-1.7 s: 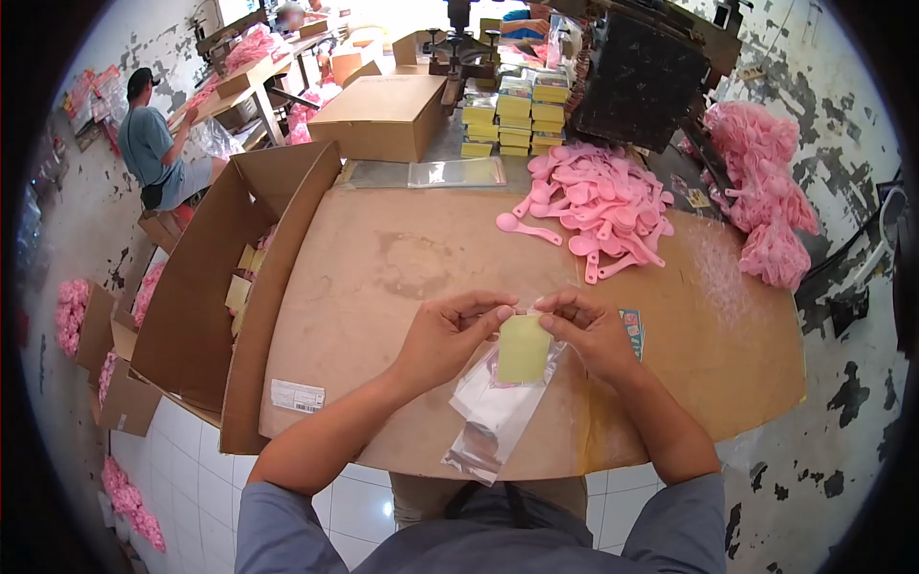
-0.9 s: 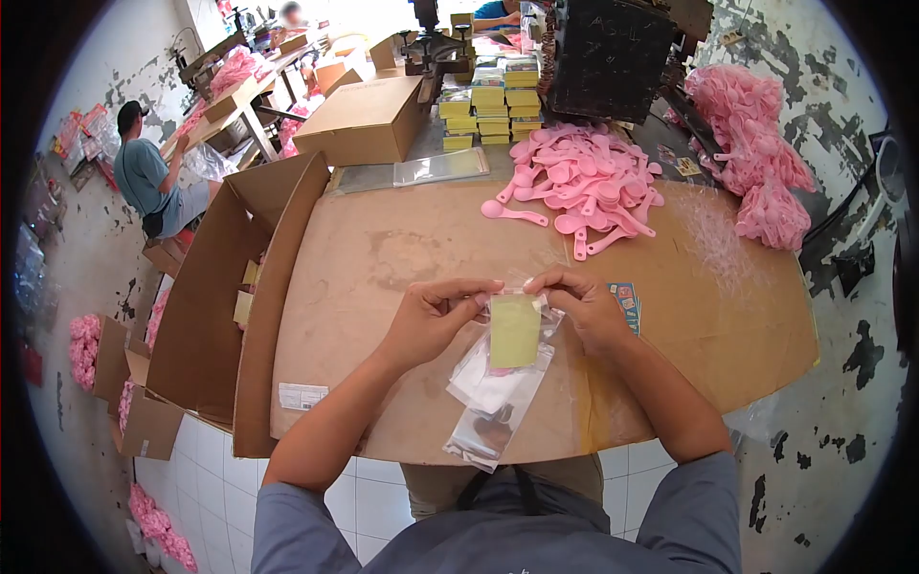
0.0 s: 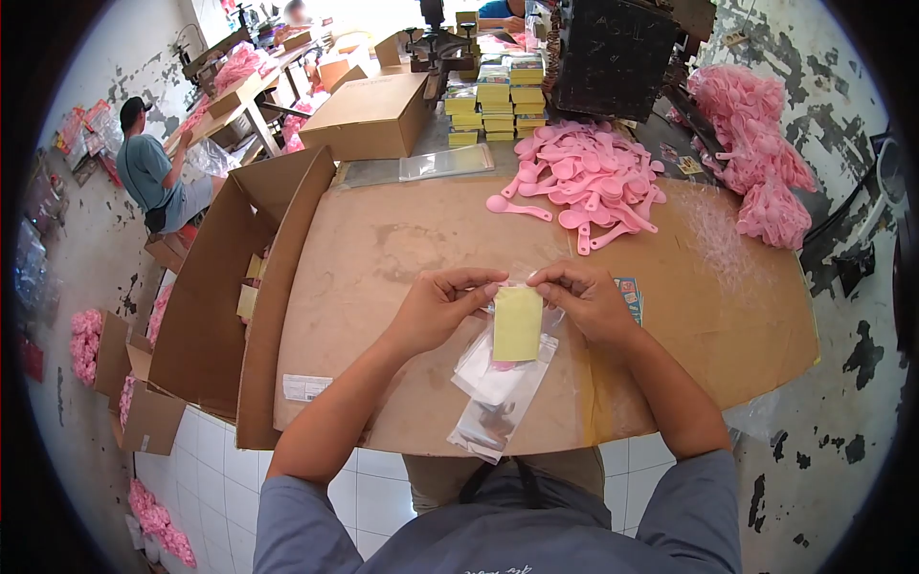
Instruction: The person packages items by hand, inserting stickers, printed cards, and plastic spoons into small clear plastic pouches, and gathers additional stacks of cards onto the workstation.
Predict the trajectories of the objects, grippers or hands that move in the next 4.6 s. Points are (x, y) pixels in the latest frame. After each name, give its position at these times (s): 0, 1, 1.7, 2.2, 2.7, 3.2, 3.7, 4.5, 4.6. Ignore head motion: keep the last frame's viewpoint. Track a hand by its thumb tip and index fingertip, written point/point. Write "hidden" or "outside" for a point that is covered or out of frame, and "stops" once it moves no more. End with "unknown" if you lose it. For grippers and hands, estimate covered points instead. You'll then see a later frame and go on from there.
clear pouch packed with card and pink spoon: (517, 326) (517, 296) hidden hidden hidden hidden hidden hidden hidden
stack of clear plastic pouches: (497, 387) (497, 387) (504, 358) (504, 345) (511, 341) (514, 355) stops
clear plastic pouch: hidden hidden hidden (501, 330) (483, 322) (460, 302) (487, 323) (500, 317) (494, 325)
blue printed card with yellow back: hidden hidden hidden hidden hidden (612, 299) (560, 272) (500, 310) (491, 322)
left hand: (492, 287)/(504, 277) (490, 284)/(497, 271) (526, 333)/(525, 288) (507, 307)/(508, 297) (495, 290)/(490, 285) (478, 270)/(489, 262) (499, 291)/(509, 296) (505, 300)/(508, 291) (502, 301)/(505, 293)
right hand: (539, 289)/(530, 285) (543, 286)/(544, 241) (543, 320)/(544, 306) (543, 306)/(536, 278) (545, 300)/(541, 280) (625, 295)/(622, 273) (576, 277)/(574, 250) (542, 308)/(535, 285) (534, 322)/(525, 298)

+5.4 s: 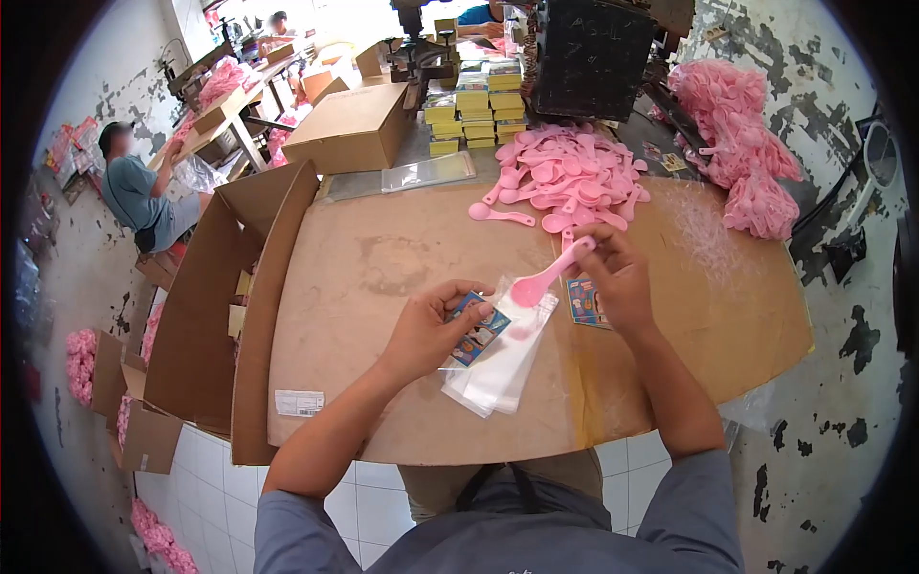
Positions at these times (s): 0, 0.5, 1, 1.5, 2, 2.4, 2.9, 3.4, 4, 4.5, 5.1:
clear plastic pouch: (475, 330) (479, 346) (482, 348) (484, 367) (492, 328) (482, 356) (476, 365) (473, 338) (478, 338) (492, 334) (505, 336)
blue printed card with yellow back: (475, 329) (477, 350) (478, 355) (483, 379) (496, 336) (481, 363) (478, 369) (473, 338) (478, 338) (492, 334) (505, 336)
pink plastic spoon: (551, 273) (526, 296) (499, 313) (481, 378) (490, 320) (476, 356) (460, 393) (470, 360) (477, 360) (486, 355) (502, 357)
left hand: (488, 305)/(491, 293) (497, 320)/(500, 313) (495, 312)/(508, 307) (495, 338)/(514, 316) (502, 347)/(510, 297) (478, 312)/(488, 284) (490, 331)/(488, 289) (468, 293)/(475, 270) (468, 290)/(475, 268) (476, 298)/(484, 277) (480, 301)/(493, 294)
right hand: (577, 248)/(573, 232) (554, 275)/(564, 257) (534, 291)/(531, 275) (527, 347)/(515, 335) (524, 305)/(529, 291) (507, 280)/(503, 261) (498, 292)/(496, 274) (731, 226)/(725, 211) (590, 276)/(582, 241) (517, 309)/(504, 289) (526, 305)/(517, 290)

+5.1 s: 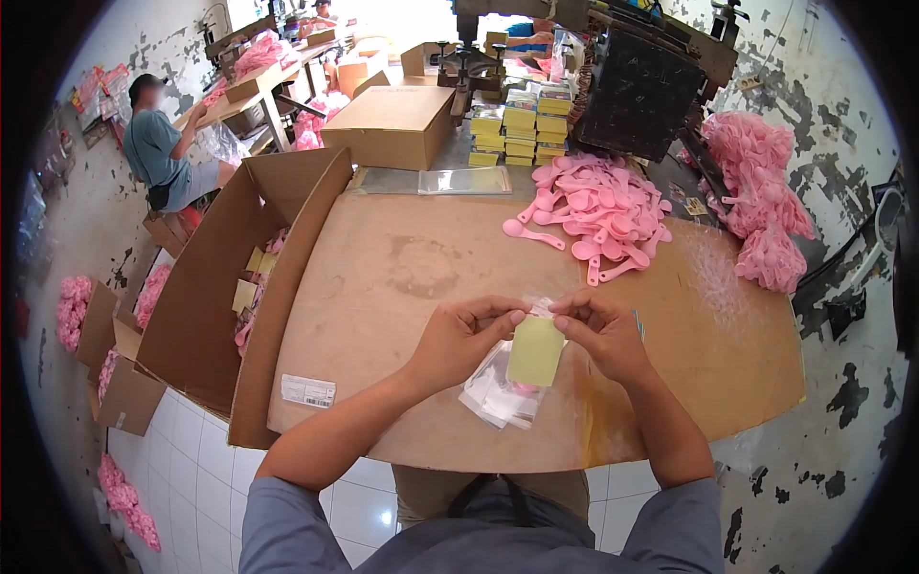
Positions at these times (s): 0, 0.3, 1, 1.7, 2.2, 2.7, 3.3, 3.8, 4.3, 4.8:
clear plastic pouch: (536, 352) (538, 352) (539, 356) (538, 355) (537, 355) (536, 359) (533, 355) (536, 341) (526, 306) hidden
blue printed card with yellow back: (536, 352) (538, 352) (539, 356) (538, 355) (537, 353) (536, 358) (533, 352) (536, 339) (526, 301) hidden
pink plastic spoon: (530, 372) (531, 373) (533, 376) (534, 375) (532, 376) (532, 379) (529, 374) (532, 363) (522, 332) hidden
left hand: (518, 315)/(528, 310) (520, 320)/(528, 308) (518, 326)/(529, 314) (516, 327)/(529, 315) (509, 314)/(526, 314) (518, 326)/(527, 317) (514, 323)/(524, 311) (517, 313)/(524, 288) (502, 301)/(508, 295) (451, 250)/(446, 233)
right hand: (559, 325)/(552, 310) (559, 323)/(554, 311) (562, 325)/(555, 315) (566, 326)/(552, 316) (563, 323)/(550, 316) (559, 328)/(548, 319) (554, 338)/(543, 307) (553, 343)/(542, 301) (567, 316)/(564, 277) (624, 311)/(623, 289)

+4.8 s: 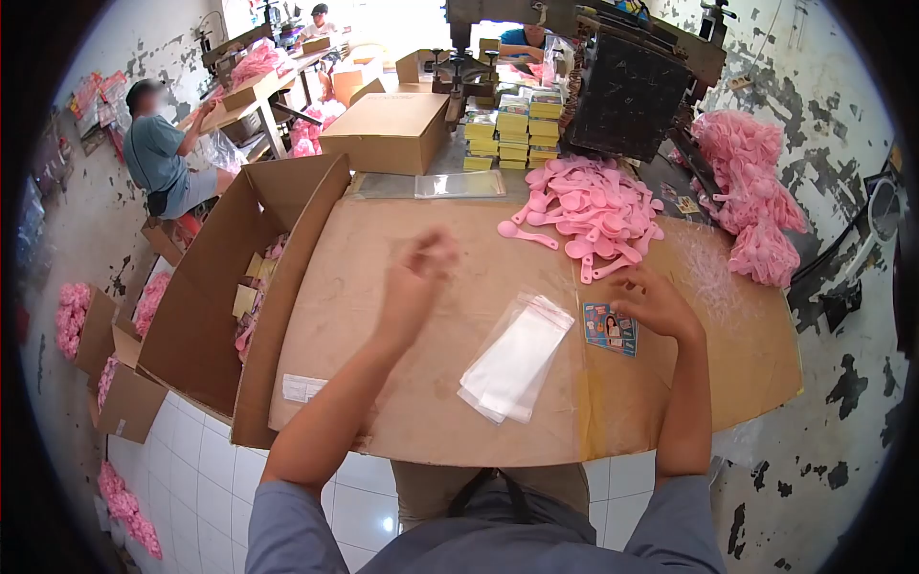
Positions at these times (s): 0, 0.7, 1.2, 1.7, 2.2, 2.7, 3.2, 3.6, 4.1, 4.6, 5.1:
clear plastic pouch: (517, 356) (517, 356) (502, 350) (502, 351) (479, 346) (479, 340) (472, 331) (504, 330) (509, 334) (504, 336) (511, 344)
blue printed card with yellow back: (610, 327) (609, 323) (544, 346) (536, 347) (537, 346) (537, 344) (537, 340) (560, 292) (538, 321) (549, 320) (527, 337)
left hand: (447, 249)/(443, 233) (506, 325)/(497, 318) (500, 316)/(500, 310) (500, 319)/(497, 315) (483, 306)/(488, 303) (492, 294)/(493, 300) (492, 291)/(501, 287) (504, 303)/(509, 289) (511, 323)/(516, 306) (511, 324)/(517, 305) (518, 341)/(525, 310)
right hand: (617, 306)/(616, 285) (617, 308)/(618, 299) (554, 339)/(550, 329) (552, 340)/(541, 327) (551, 339)/(542, 328) (550, 339)/(539, 325) (550, 337)/(539, 324) (566, 296)/(568, 274) (558, 318)/(546, 298) (563, 310)/(552, 297) (544, 326)/(537, 306)

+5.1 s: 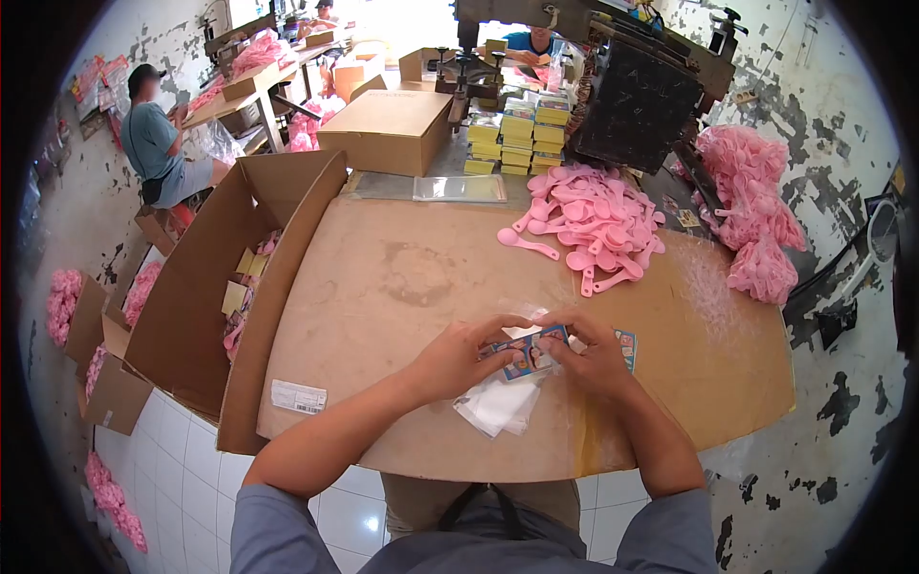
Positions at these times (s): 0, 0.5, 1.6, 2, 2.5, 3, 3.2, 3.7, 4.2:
clear plastic pouch: (510, 359) (496, 356) (494, 362) (496, 362) (503, 374) (503, 377) (502, 380) (539, 317) (508, 376)
blue printed card with yellow back: (527, 353) (497, 349) (494, 361) (497, 361) (501, 374) (502, 383) (501, 387) (505, 383) (510, 377)
pink plastic spoon: hidden hidden (610, 294) (598, 288) (557, 309) (496, 380) (495, 387) (544, 312) (493, 403)
left hand: (517, 356)/(525, 324) (512, 340)/(513, 315) (508, 326)/(514, 321) (506, 325)/(514, 320) (520, 349)/(527, 339) (520, 340)/(532, 342) (523, 348)/(534, 348) (516, 335)/(521, 296) (525, 355)/(535, 326)
right hand: (544, 341)/(538, 321) (532, 357)/(529, 334) (623, 291)/(626, 280) (593, 297)/(595, 276) (557, 323)/(577, 269) (553, 337)/(541, 317) (544, 347)/(531, 337) (592, 305)/(591, 288) (548, 313)/(550, 296)

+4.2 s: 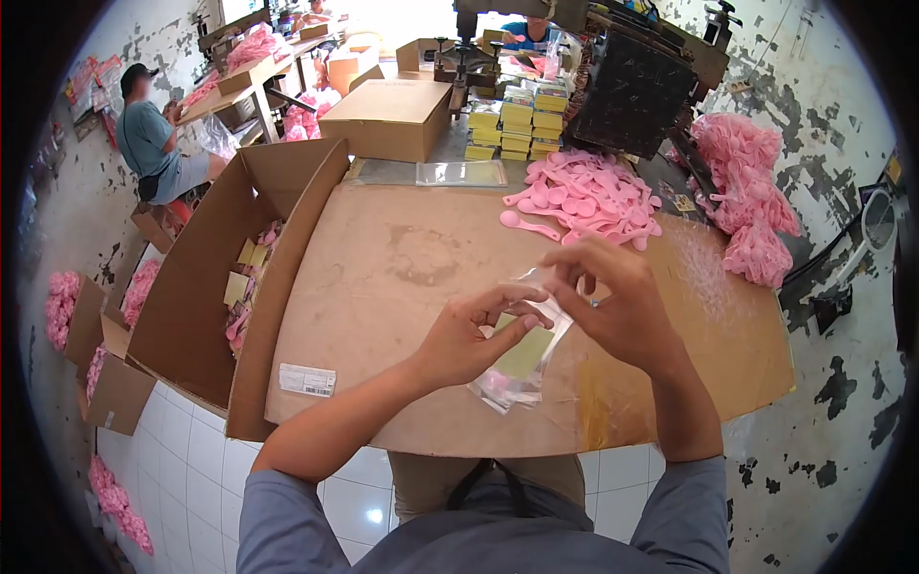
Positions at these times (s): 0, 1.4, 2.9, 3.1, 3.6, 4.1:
pink plastic spoon: (505, 372) (511, 351) (524, 351) stops
left hand: (534, 325)/(543, 297) (518, 297)/(532, 287) (507, 301)/(515, 291) stops
right hand: (556, 281)/(558, 266) (734, 284)/(738, 259) (556, 304)/(549, 294) stops

